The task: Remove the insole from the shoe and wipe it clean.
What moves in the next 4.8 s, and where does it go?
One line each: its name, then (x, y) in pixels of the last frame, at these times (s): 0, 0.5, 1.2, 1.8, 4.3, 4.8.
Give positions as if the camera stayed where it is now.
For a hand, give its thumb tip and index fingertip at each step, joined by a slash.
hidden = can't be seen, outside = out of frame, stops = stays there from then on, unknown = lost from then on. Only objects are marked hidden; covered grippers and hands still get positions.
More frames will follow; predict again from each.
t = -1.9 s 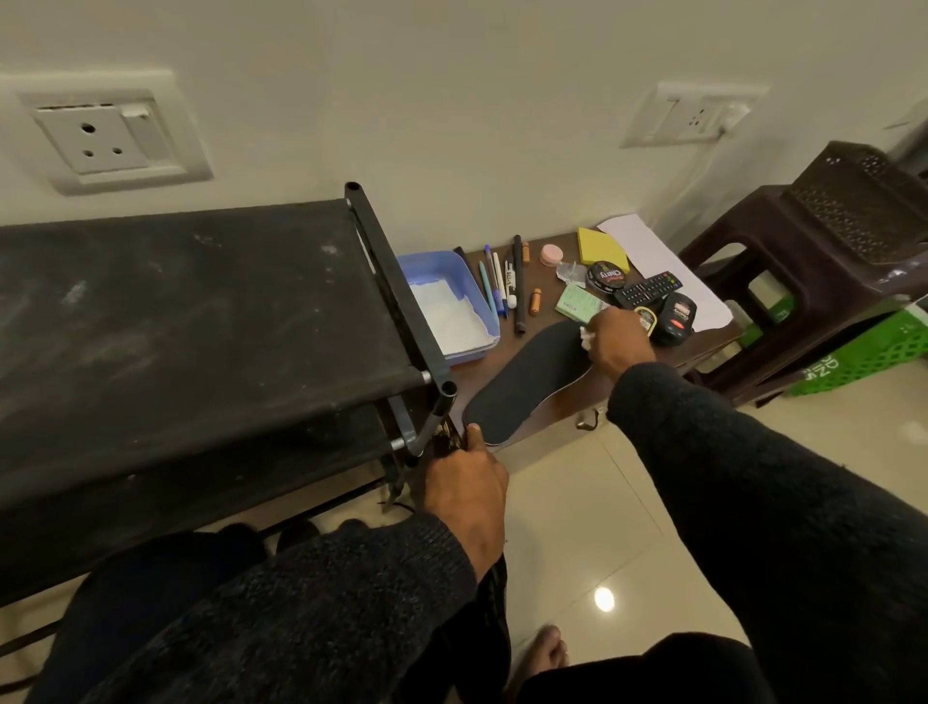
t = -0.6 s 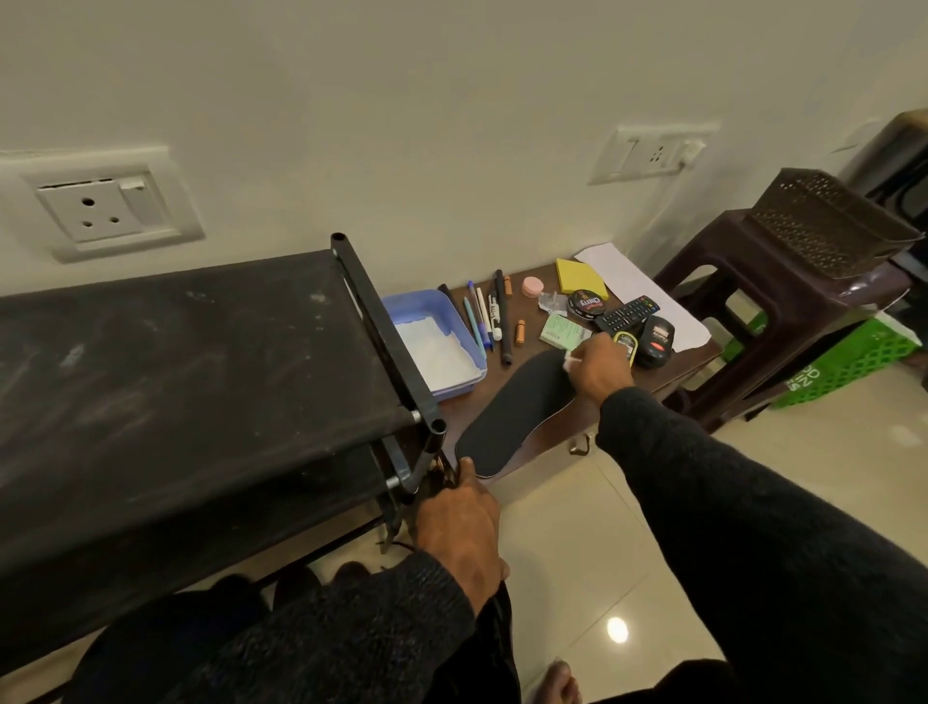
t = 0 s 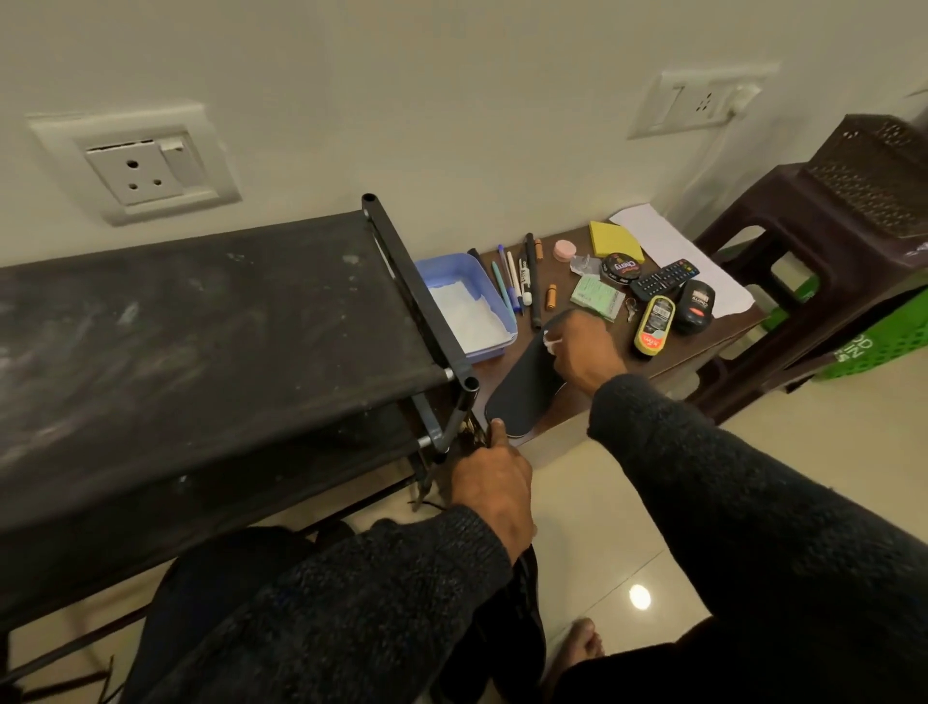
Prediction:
plain black insole: (532, 377) (549, 357) (547, 368) (544, 364) (285, 636) (285, 636)
crumpled white wipe: (551, 343) (500, 403) (567, 455) (621, 436) (390, 642) (427, 620)
left hand: (520, 514)/(503, 426) (525, 545)/(503, 432) (536, 454)/(517, 405) (573, 433)/(518, 376) unknown
right hand: (559, 356)/(553, 337) (507, 414)/(500, 394) (573, 457)/(557, 438) (620, 446)/(621, 432) (396, 659)/(386, 637) (432, 633)/(424, 618)

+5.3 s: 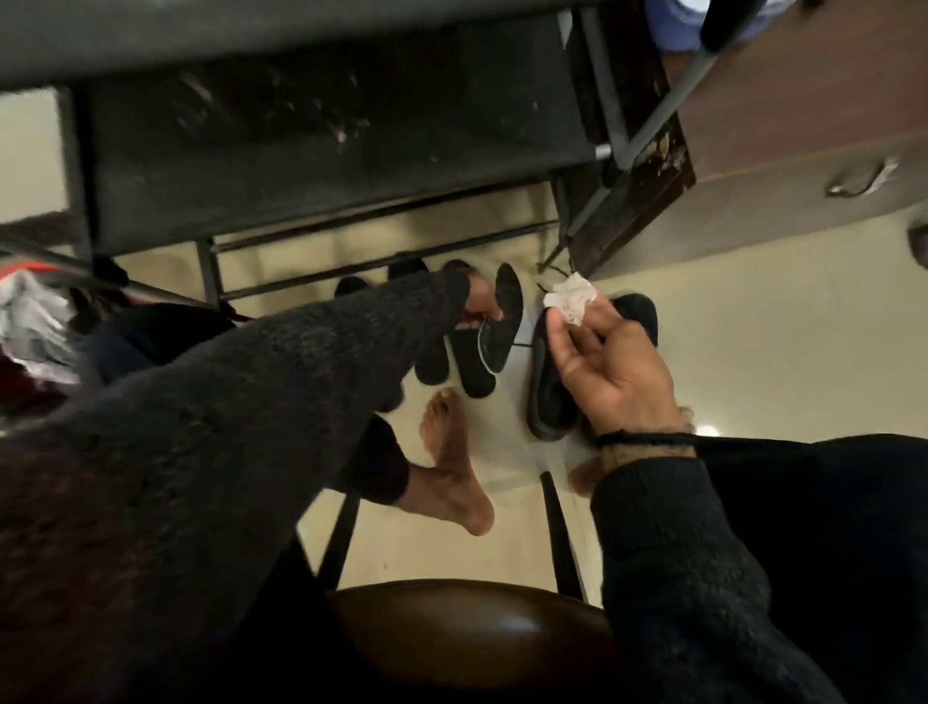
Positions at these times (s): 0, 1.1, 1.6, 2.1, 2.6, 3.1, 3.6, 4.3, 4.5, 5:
black insole with dusty streaks: (500, 319) outside (804, 126) (827, 89) (814, 108) (817, 101) (816, 106) (823, 97) (828, 91) (831, 83)
crumpled white wipe: (570, 298) outside outside outside (901, 70) (875, 94) (878, 96) (875, 72) (881, 43) (834, 54)
left hand: (495, 321)/(478, 323) outside/(925, 75) (779, 133)/(776, 110) (830, 154)/(830, 77) (819, 159)/(830, 94) (806, 159)/(818, 100) (796, 171)/(805, 123) (805, 164)/(814, 127) (804, 163)/(813, 123) (792, 162)/(814, 118)

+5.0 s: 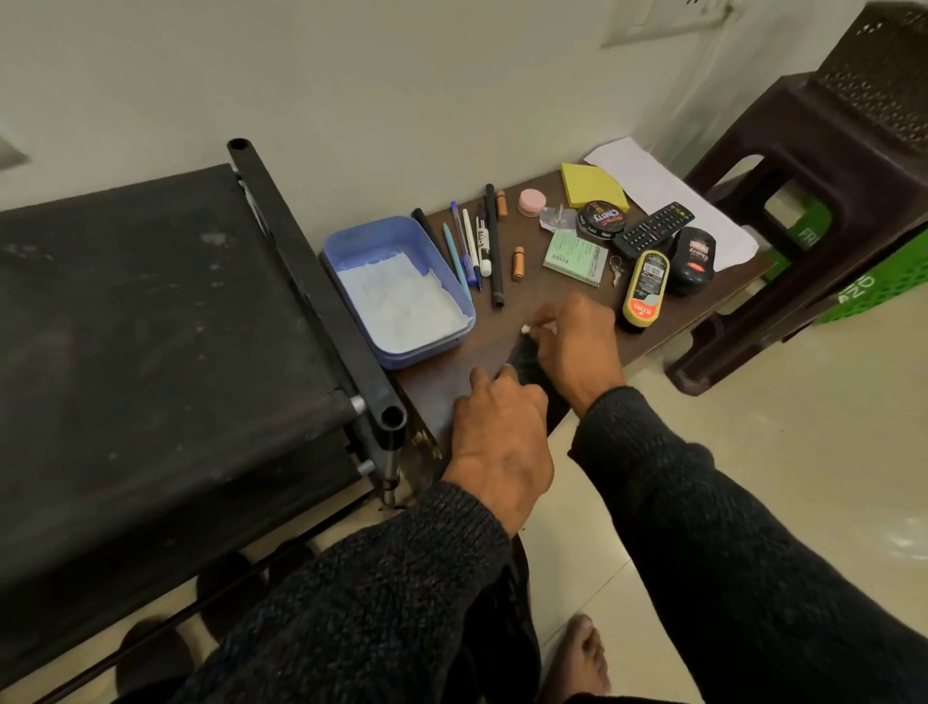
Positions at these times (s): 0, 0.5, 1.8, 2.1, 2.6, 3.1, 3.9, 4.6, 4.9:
black insole with dusty streaks: (528, 373) (525, 368) (536, 369) (522, 367) (522, 374) (533, 371) (533, 377) (541, 357) (540, 358)
crumpled white wipe: (528, 331) (530, 336) (531, 375) (520, 334) (508, 354) (565, 395) (564, 341) (667, 94) (569, 219)
left hand: (528, 444)/(531, 396) (521, 447)/(528, 396) (522, 447)/(530, 391) (523, 438)/(528, 405) (525, 434)/(527, 398) (521, 430)/(520, 396) (525, 431)/(523, 395) (557, 426)/(525, 388) (521, 448)/(517, 364)
right hand: (541, 327)/(534, 322) (537, 337)/(527, 339) (548, 370)/(534, 367) (529, 332)/(520, 326) (517, 343)/(505, 338) (576, 399)/(560, 389) (571, 339)/(564, 331) (663, 86)/(665, 73) (581, 234)/(571, 217)

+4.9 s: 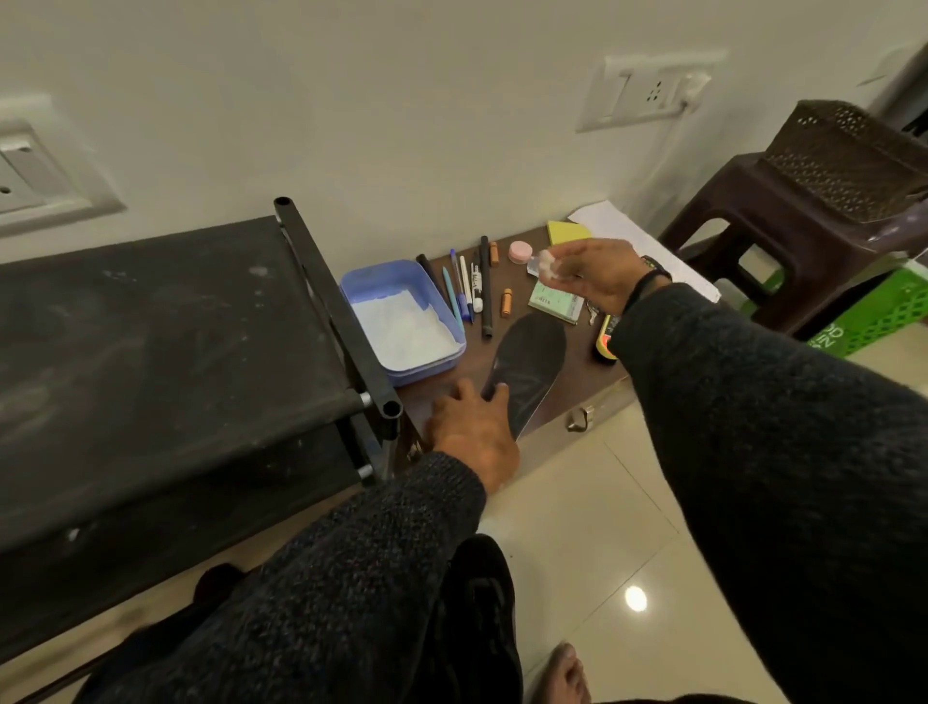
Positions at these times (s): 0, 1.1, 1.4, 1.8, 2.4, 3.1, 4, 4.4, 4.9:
black insole with dusty streaks: (521, 380) (507, 369) (507, 366) (505, 363) (501, 358) (496, 373) (504, 368) (506, 355) (498, 373)
crumpled white wipe: (547, 266) (532, 394) (550, 347) (509, 398) (506, 389) (502, 337) (530, 356) (499, 387) (500, 352)
left hand: (502, 458)/(501, 386) (495, 466)/(499, 434) (495, 468)/(497, 439) (495, 463)/(501, 432) (495, 458)/(503, 429) (492, 475)/(493, 443) (489, 491)/(490, 448) (491, 471)/(498, 440) (489, 483)/(496, 443)
right hand: (557, 278)/(549, 264) (538, 391)/(529, 405) (557, 348)/(555, 338) (506, 405)/(502, 405) (504, 387)/(499, 390) (508, 340)/(500, 334) (534, 360)/(526, 345) (500, 386)/(495, 386) (503, 359)/(497, 349)

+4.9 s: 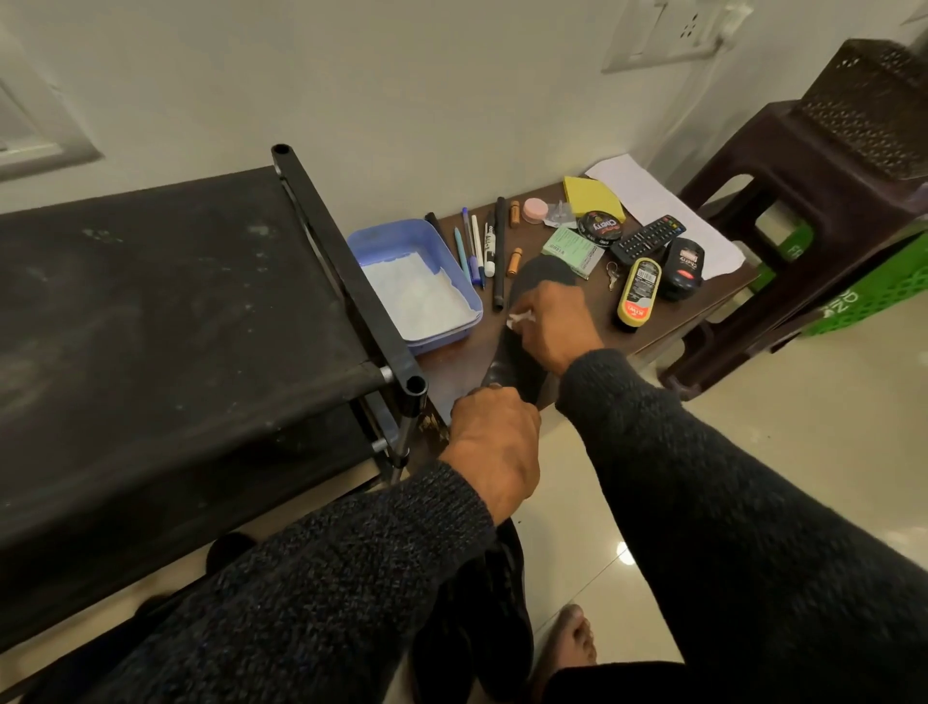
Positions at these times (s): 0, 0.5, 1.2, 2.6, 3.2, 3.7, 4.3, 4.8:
black insole with dusty streaks: (519, 343) (533, 327) (533, 327) (532, 338) (531, 341) (530, 339) (533, 329) (535, 328)
crumpled white wipe: (518, 319) (507, 369) (507, 376) (500, 410) (535, 385) (521, 375) (510, 372) (490, 382)
left hand: (511, 458)/(516, 415) (501, 516)/(493, 431) (497, 492)/(491, 436) (495, 484)/(490, 419) (502, 510)/(495, 412) (496, 502)/(487, 424) (492, 492)/(483, 433) (499, 501)/(476, 461)
right hand: (521, 326)/(513, 316) (515, 369)/(499, 362) (504, 377)/(503, 371) (505, 412)/(497, 408) (534, 388)/(536, 378) (529, 375)/(521, 364) (509, 372)/(502, 361) (493, 388)/(482, 379)

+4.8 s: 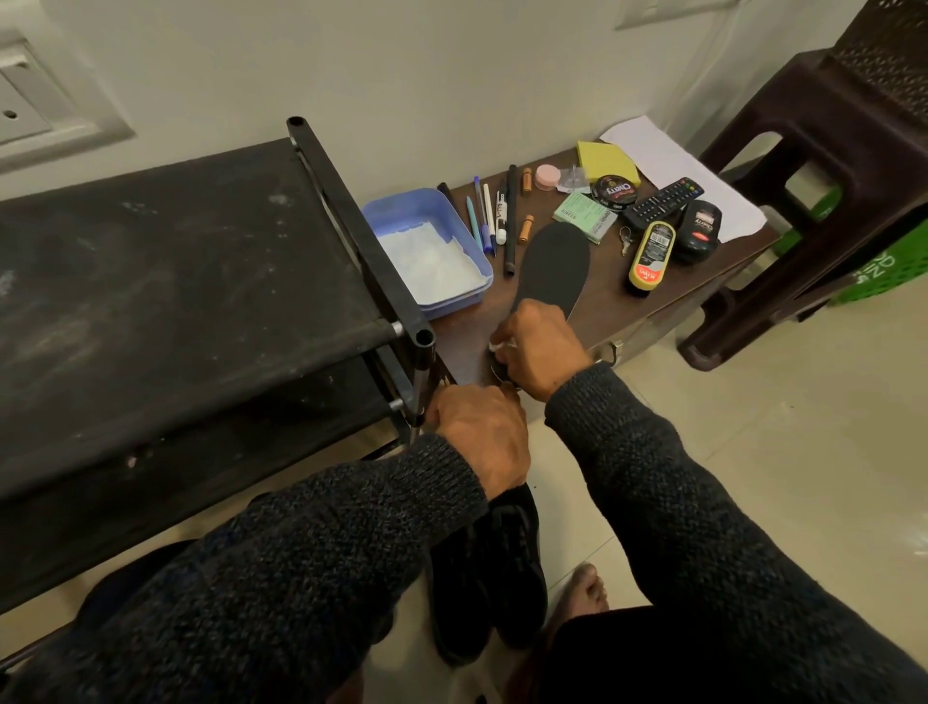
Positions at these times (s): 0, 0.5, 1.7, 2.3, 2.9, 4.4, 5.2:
crumpled white wipe: (500, 345) (544, 338) (512, 315) (506, 357) (517, 372) (558, 309) (526, 330)
left hand: (508, 454)/(487, 419) (515, 477)/(499, 382) (515, 462)/(501, 371) (516, 463)/(490, 399) (504, 458)/(496, 371) (513, 428)/(504, 389) (515, 423)/(504, 383)
right hand: (503, 351)/(493, 343) (546, 345)/(533, 334) (523, 324)/(516, 315) (514, 352)/(498, 349) (528, 380)/(514, 368) (563, 309)/(552, 297) (531, 328)/(521, 320)

